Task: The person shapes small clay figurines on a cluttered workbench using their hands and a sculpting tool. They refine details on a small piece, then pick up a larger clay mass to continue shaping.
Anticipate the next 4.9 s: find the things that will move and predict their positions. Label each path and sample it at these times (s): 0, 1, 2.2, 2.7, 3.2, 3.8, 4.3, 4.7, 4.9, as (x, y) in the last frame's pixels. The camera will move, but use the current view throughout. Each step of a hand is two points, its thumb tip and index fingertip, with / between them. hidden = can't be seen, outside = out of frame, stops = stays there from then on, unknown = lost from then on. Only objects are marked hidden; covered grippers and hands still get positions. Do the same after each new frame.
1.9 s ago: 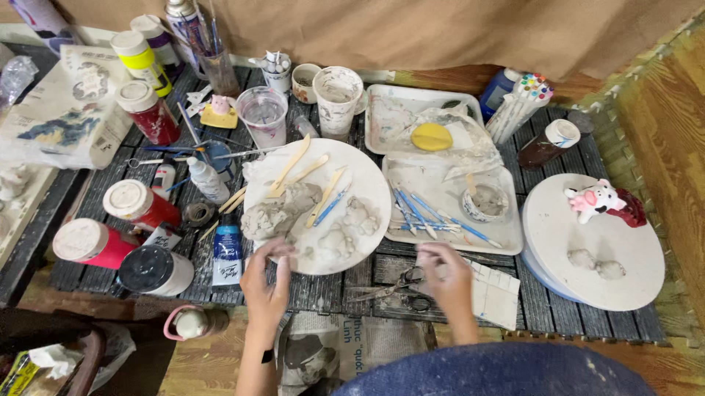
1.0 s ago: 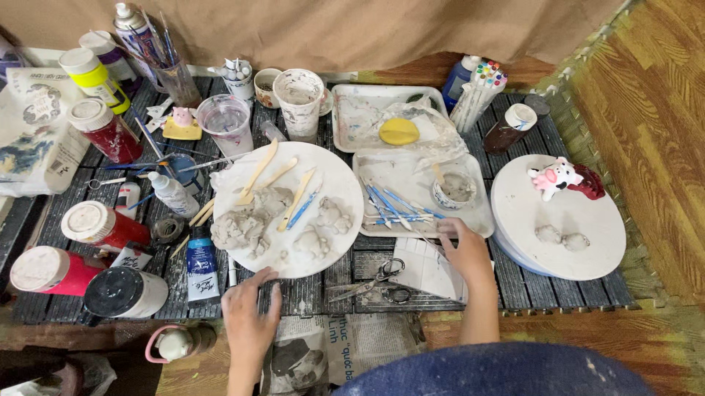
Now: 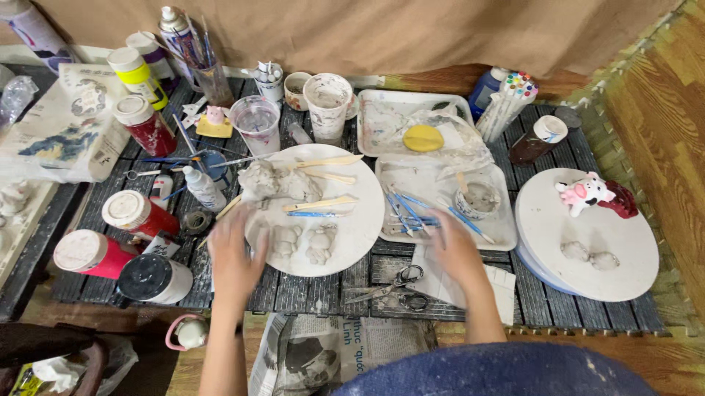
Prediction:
left hand: (268, 234)/(251, 209) (242, 252)/(236, 246) (276, 284)/(273, 280) (277, 285)/(274, 281) (276, 286)/(273, 281) (276, 285)/(274, 282) (277, 286)/(274, 281) stops
right hand: (434, 241)/(431, 212) (378, 233)/(376, 207) (369, 249)/(370, 225) (370, 251)/(380, 227) (371, 257)/(377, 229) (351, 231)/(377, 202) stops

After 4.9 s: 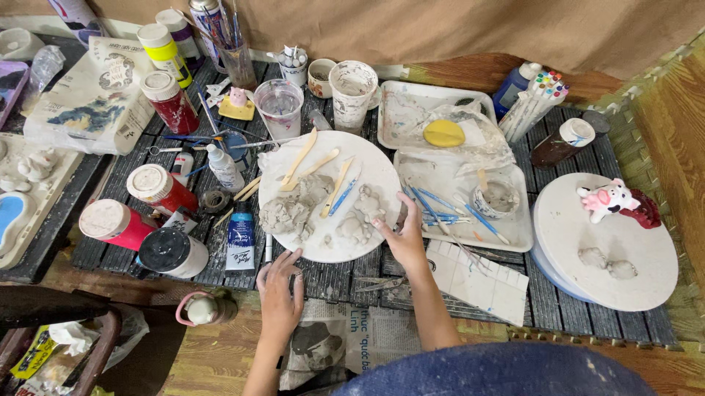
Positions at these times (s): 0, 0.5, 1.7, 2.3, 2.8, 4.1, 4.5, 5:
small metal ring with clay bit: hidden hidden (343, 276) (354, 284) (361, 285) (363, 290) stops
left hand: (300, 276)/(297, 272) (294, 274)/(292, 269) (333, 275)/(338, 270) (352, 288)/(350, 277) (355, 297)/(351, 285) (357, 298)/(355, 288) (358, 301)/(357, 292) (354, 300)/(355, 294)
right hand: (373, 222)/(399, 194) (386, 227)/(402, 207) (353, 287)/(351, 269) (358, 290)/(366, 274) (365, 296)/(372, 275) (369, 300)/(378, 274) (364, 305)/(371, 281) (367, 300)/(377, 283)

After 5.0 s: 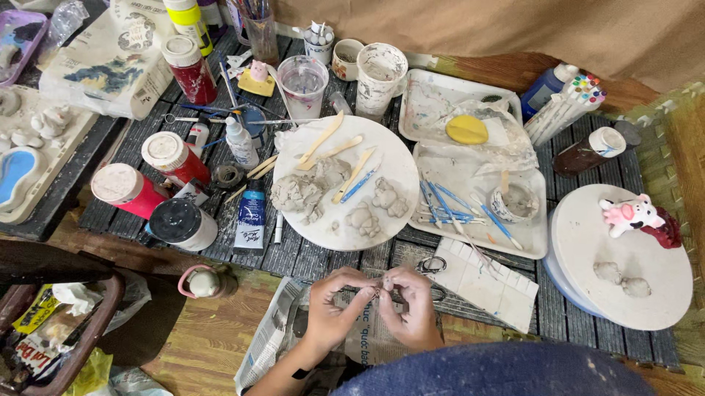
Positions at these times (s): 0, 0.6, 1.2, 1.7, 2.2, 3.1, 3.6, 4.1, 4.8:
small metal ring with clay bit: (379, 286) (383, 289) (389, 289) (384, 302) (386, 302) (389, 291) (375, 294) (372, 289) (377, 299)
pale pink flat sculpting tool: (471, 244) (471, 244) (471, 244) (471, 244) (471, 244) (471, 244) (476, 252) (485, 263) (438, 328)
left hand: (369, 292)/(371, 286) (377, 295)/(373, 289) (381, 299)/(385, 291) (380, 300)/(380, 294) (377, 301)/(380, 296) (379, 300)/(379, 293) (371, 295)/(373, 292) (368, 288)/(368, 288) (372, 294)/(369, 297)
right hand: (382, 293)/(395, 278) (386, 298)/(408, 273) (389, 301)/(406, 277) (387, 302)/(403, 276) (390, 305)/(406, 269) (391, 302)/(396, 278) (479, 270)/(487, 260) (478, 276)/(483, 266) (418, 307)/(418, 301)

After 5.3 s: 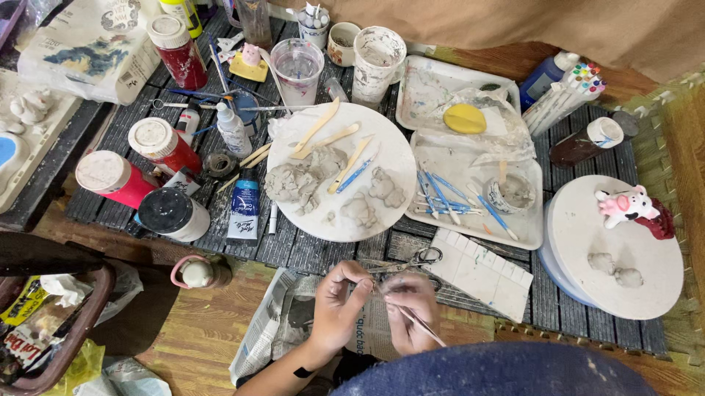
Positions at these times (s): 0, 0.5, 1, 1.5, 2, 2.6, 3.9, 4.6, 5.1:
pale pink flat sculpting tool: (416, 321) (413, 316) (405, 323) (408, 320) (423, 310) (428, 307) (427, 314) (433, 307) (427, 310)
left hand: (370, 285)/(365, 287) (367, 280)/(361, 284) (366, 282)/(364, 286) (367, 281)/(364, 283) (368, 283)/(369, 288) (372, 288)/(367, 288) (373, 293)/(367, 295) (376, 295)/(373, 299) (374, 294)/(373, 294)
right hand: (390, 302)/(394, 296) (387, 298)/(396, 297) (386, 297)/(390, 299) (388, 297)/(395, 299) (392, 298)/(402, 297) (389, 291)/(406, 295) (387, 295)/(409, 303) (397, 297)/(416, 303) (392, 293)/(410, 301)

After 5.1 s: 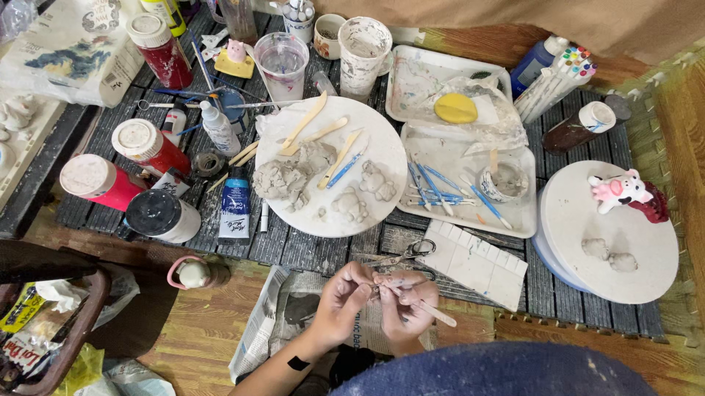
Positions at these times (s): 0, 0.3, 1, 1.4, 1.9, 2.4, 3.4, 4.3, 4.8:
pale pink flat sculpting tool: (420, 304) (420, 289) (427, 298) (421, 310) (425, 303) (423, 301) (425, 311) (412, 297) (415, 274)
left hand: (368, 289)/(367, 289) (371, 291)/(371, 291) (371, 290)/(372, 288) (372, 285)/(371, 280) (371, 285)/(372, 282) (370, 285)/(371, 284) (372, 285)/(372, 284) (370, 282)/(365, 275) (369, 283)/(374, 274)
right hand: (385, 286)/(404, 294) (390, 283)/(408, 286) (394, 291)/(411, 291) (384, 300)/(405, 300) (389, 294)/(418, 286) (389, 291)/(415, 285) (389, 291)/(411, 291) (374, 288)/(383, 281) (385, 281)/(381, 277)

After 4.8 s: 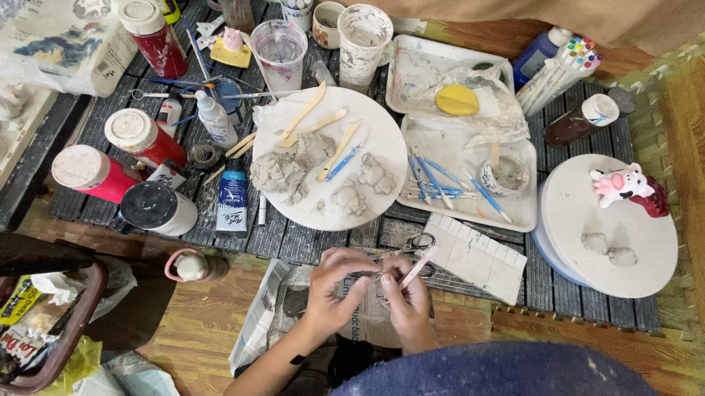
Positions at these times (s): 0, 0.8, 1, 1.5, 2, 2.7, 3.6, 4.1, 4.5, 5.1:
pale pink flat sculpting tool: (415, 270) (415, 289) (410, 289) (413, 280) (420, 273) hidden (423, 290) (421, 282) stops

